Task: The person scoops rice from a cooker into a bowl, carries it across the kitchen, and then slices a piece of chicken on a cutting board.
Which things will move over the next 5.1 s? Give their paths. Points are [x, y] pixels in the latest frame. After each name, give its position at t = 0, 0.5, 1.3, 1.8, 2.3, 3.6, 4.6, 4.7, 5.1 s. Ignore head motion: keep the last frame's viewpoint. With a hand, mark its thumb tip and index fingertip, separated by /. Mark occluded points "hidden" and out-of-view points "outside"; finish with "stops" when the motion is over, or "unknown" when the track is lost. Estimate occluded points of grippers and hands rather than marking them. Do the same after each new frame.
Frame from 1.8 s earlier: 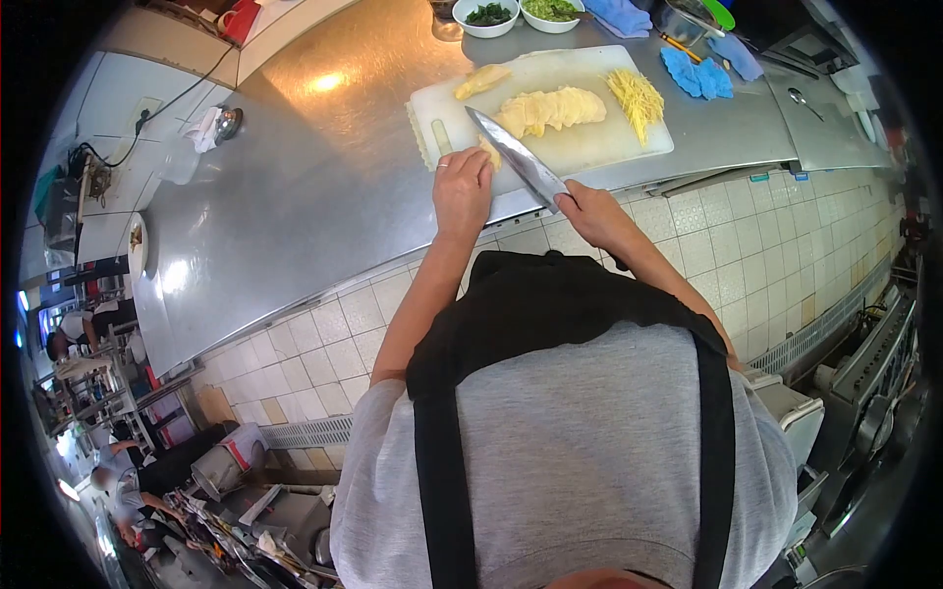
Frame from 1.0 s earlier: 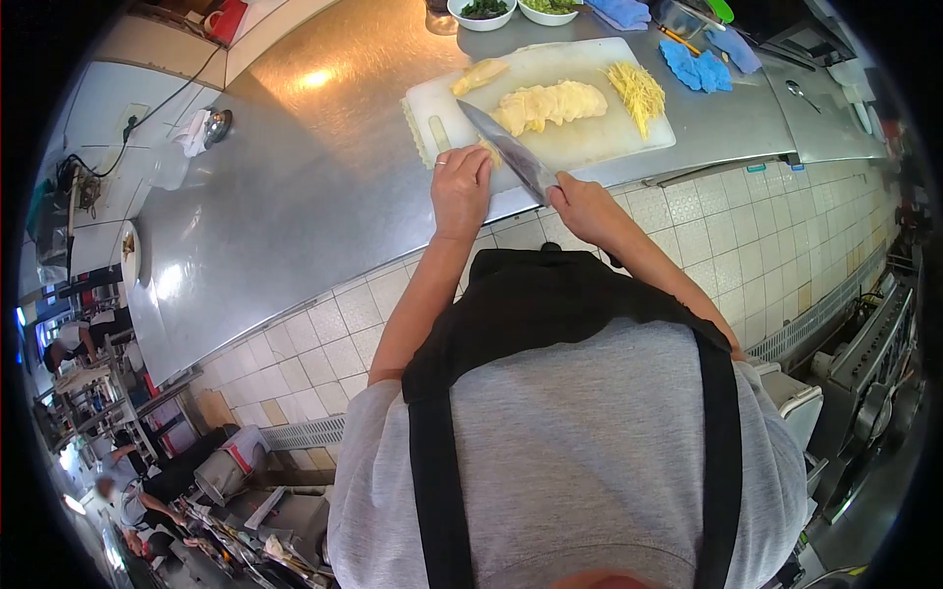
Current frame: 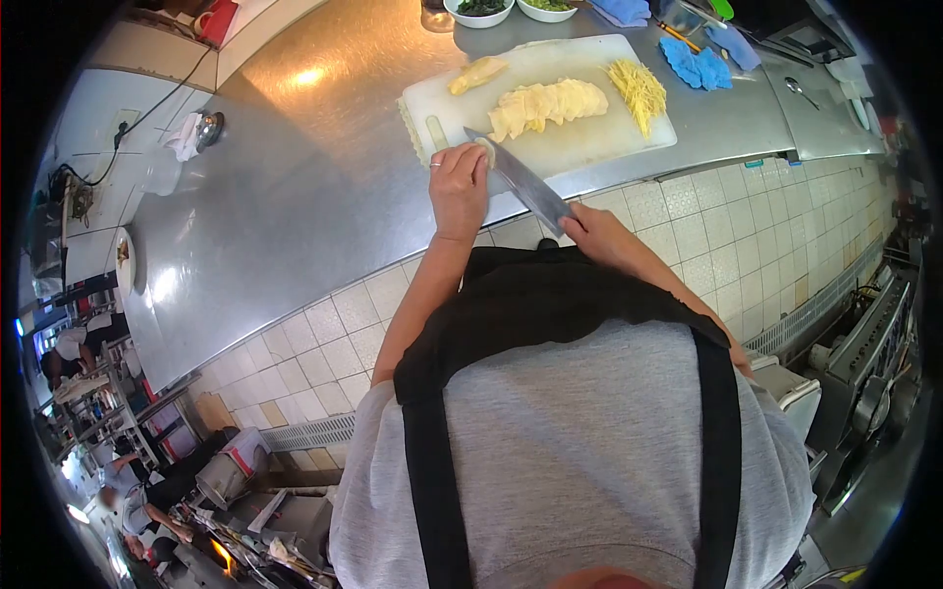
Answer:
large chef's knife with black handle: [530, 188] [529, 193] [532, 168] [525, 158] [515, 149] [519, 158] [532, 189] stops
left hand: [485, 160]/[485, 151] [490, 125]/[492, 118] [490, 167]/[489, 154] [490, 166]/[490, 160] [489, 167]/[491, 161] [490, 165]/[491, 163] [494, 169]/[494, 164] [494, 168]/[492, 161] [490, 162]/[483, 150]
right hand: [562, 221]/[570, 225] [566, 227]/[574, 231] [567, 203]/[576, 207] [564, 192]/[574, 195] [554, 177]/[565, 180] [554, 182]/[564, 186] [565, 222]/[575, 225] stops

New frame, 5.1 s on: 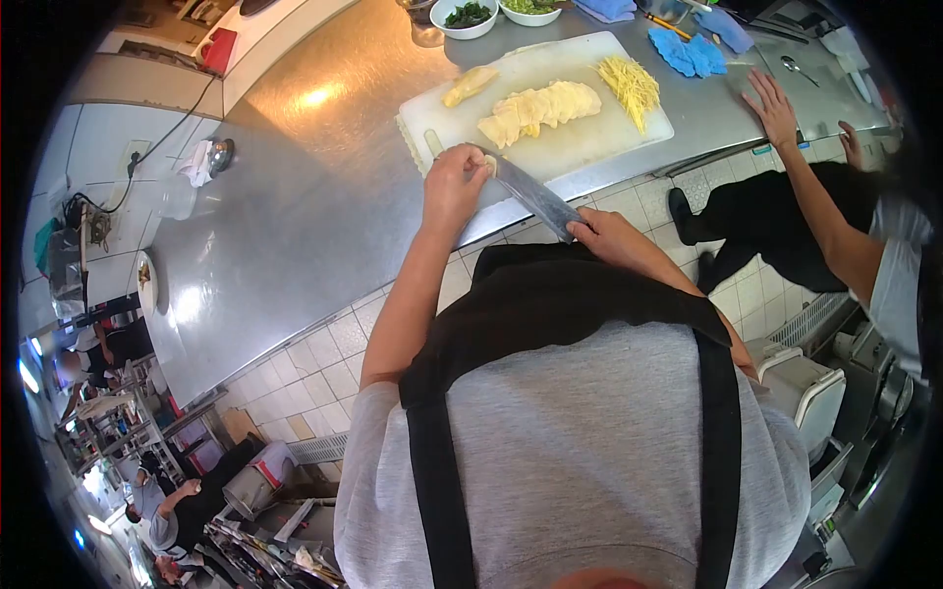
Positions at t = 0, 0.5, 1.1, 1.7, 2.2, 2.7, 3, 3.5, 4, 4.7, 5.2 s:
large chef's knife with black handle: [536, 197] [528, 195] [543, 155] [517, 163] [507, 155] [500, 153] [502, 158] [503, 160] [515, 175] [539, 200] [538, 200]
small pale yellow piece of food: [486, 166] [486, 166] [485, 165] [483, 164] [483, 165] [484, 167] [484, 168] [485, 169] [481, 167] [483, 164] [448, 170]
left hand: [487, 171]/[479, 161] [480, 126]/[476, 119] [497, 179]/[493, 160] [484, 180]/[484, 175] [484, 180]/[484, 176] [484, 179]/[485, 176] [484, 180]/[484, 177] [485, 180]/[485, 177] [483, 179]/[484, 177] [474, 159]/[465, 149] [481, 128]/[473, 125]
right hand: [570, 227]/[581, 232] [562, 225]/[572, 231] [578, 200]/[588, 206] [555, 196]/[565, 198] [542, 186]/[556, 192] [536, 181]/[548, 182] [540, 182]/[552, 183] [543, 186]/[551, 187] [551, 199]/[562, 200] [580, 232]/[586, 232] [581, 229]/[588, 230]

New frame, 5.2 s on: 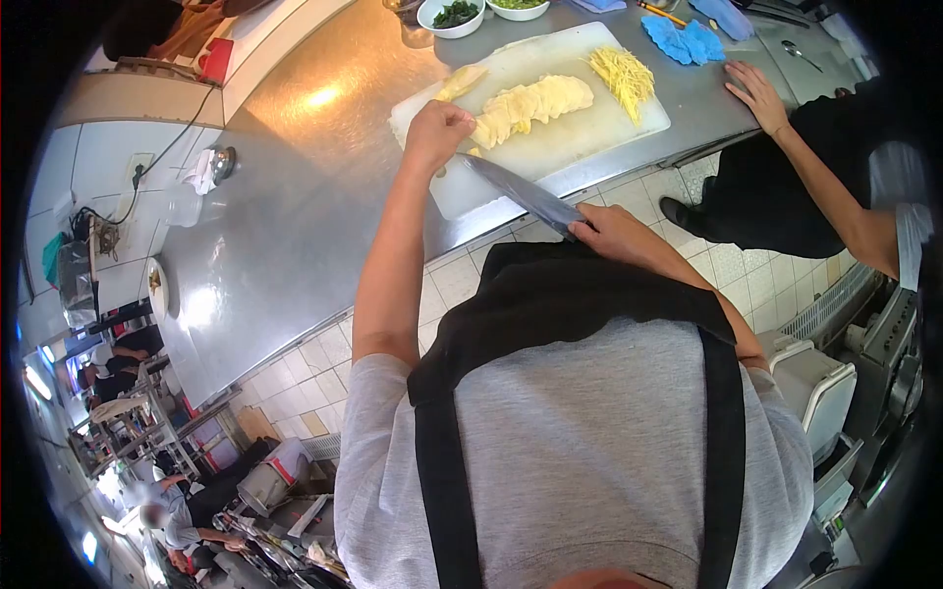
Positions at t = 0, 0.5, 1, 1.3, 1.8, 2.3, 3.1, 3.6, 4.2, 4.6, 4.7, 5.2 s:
large chef's knife with black handle: [530, 197] [517, 188] [509, 158] [506, 155] [500, 152] [493, 151] [493, 155] [507, 164] [531, 194] [540, 199] stops
small pale yellow piece of food: [441, 171] [458, 166] [476, 162] stops
left hand: [472, 127]/[464, 124] [450, 149]/[444, 142] [476, 178]/[475, 171] [476, 177]/[476, 173] [475, 179]/[476, 174] [477, 179]/[477, 173] [477, 178]/[478, 173] [477, 178]/[479, 171] [474, 176]/[475, 170] [462, 157]/[454, 145] stops
right hand: [574, 226]/[582, 226] [561, 216]/[570, 218] [549, 190]/[560, 194] [545, 187]/[558, 192] [538, 181]/[552, 189] [528, 175]/[545, 185] [532, 176]/[543, 179] [544, 182]/[551, 181] [570, 218]/[580, 219] [580, 226]/[590, 229] stops

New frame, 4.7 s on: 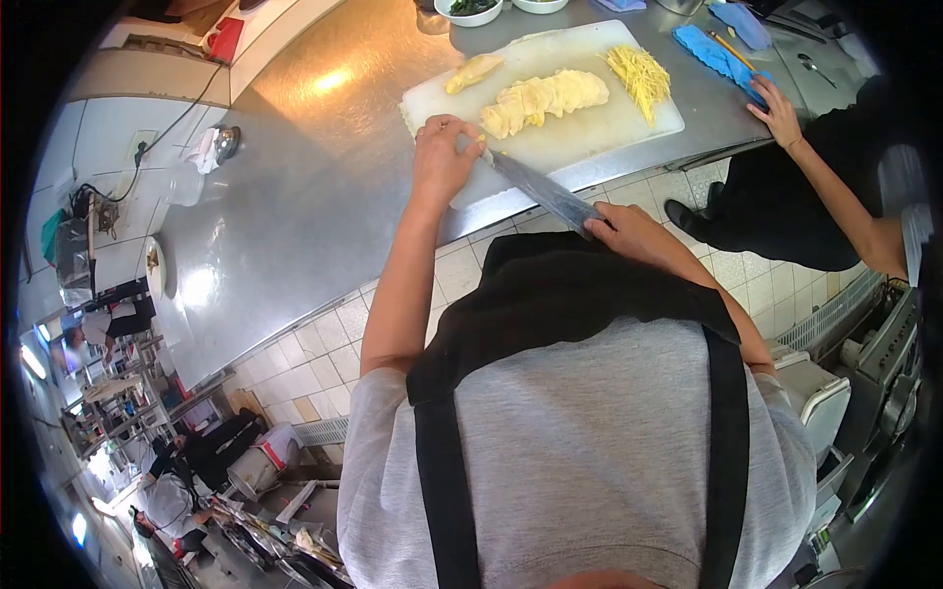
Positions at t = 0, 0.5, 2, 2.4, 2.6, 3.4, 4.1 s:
large chef's knife with black handle: [550, 193] [553, 193] [559, 133] [584, 146] [575, 138] [565, 142] [511, 161]
left hand: [477, 144]/[470, 132] [475, 142]/[471, 131] [495, 170]/[492, 156] [496, 134]/[485, 113] [496, 138]/[489, 117] [478, 140]/[471, 124] [478, 178]/[477, 173]
right hand: [589, 223]/[600, 226] [592, 222]/[601, 225] [593, 178]/[593, 189] [614, 192]/[614, 203] [609, 188]/[616, 201] [598, 177]/[602, 193] [552, 189]/[566, 203]

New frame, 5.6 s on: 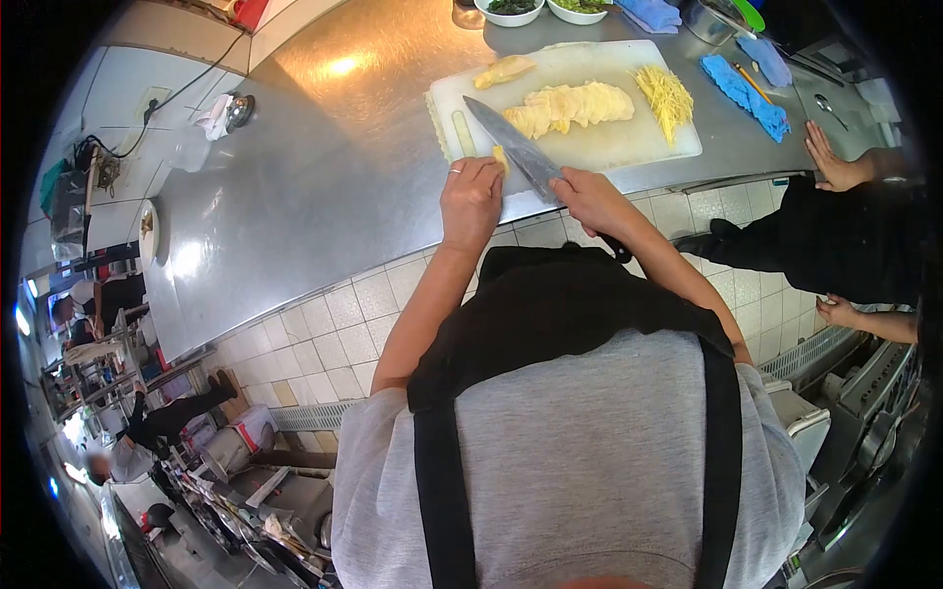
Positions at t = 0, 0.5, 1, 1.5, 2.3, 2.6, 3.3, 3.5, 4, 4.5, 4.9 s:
large chef's knife with black handle: [523, 152] [520, 152] [516, 151] [523, 162] [541, 191] [553, 200] [549, 193] [541, 188] [561, 147] [540, 167] [531, 161]
right hand: [555, 182]/[567, 198] [553, 181]/[563, 194] [549, 179]/[560, 187] [558, 194]/[569, 202] [575, 222]/[585, 226] [588, 231]/[598, 237] [585, 223]/[595, 232] [575, 219]/[585, 228] [591, 190]/[599, 206] [574, 202]/[586, 217] [565, 197]/[576, 207]

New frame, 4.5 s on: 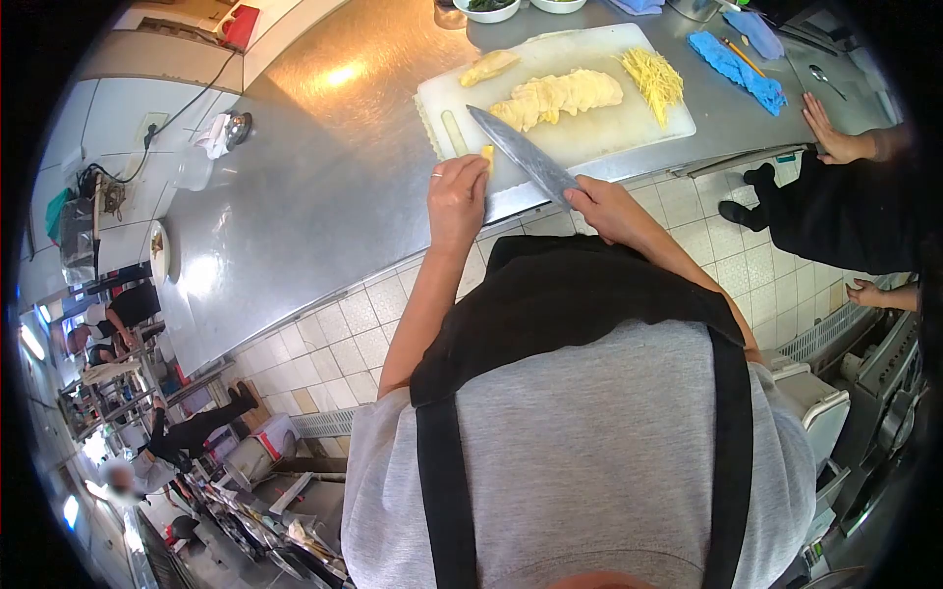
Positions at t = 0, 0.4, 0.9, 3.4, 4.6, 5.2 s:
large chef's knife with black handle: [530, 159] [521, 154] [517, 150] [507, 149] [544, 190] [540, 188]
small pale yellow piece of food: [486, 156] [486, 156] [485, 155] hidden [477, 147] [462, 152]
right hand: [568, 192]/[582, 206] [558, 187]/[571, 197] [555, 181]/[569, 194] [544, 178]/[560, 188] [584, 223]/[594, 227] [583, 222]/[594, 227]

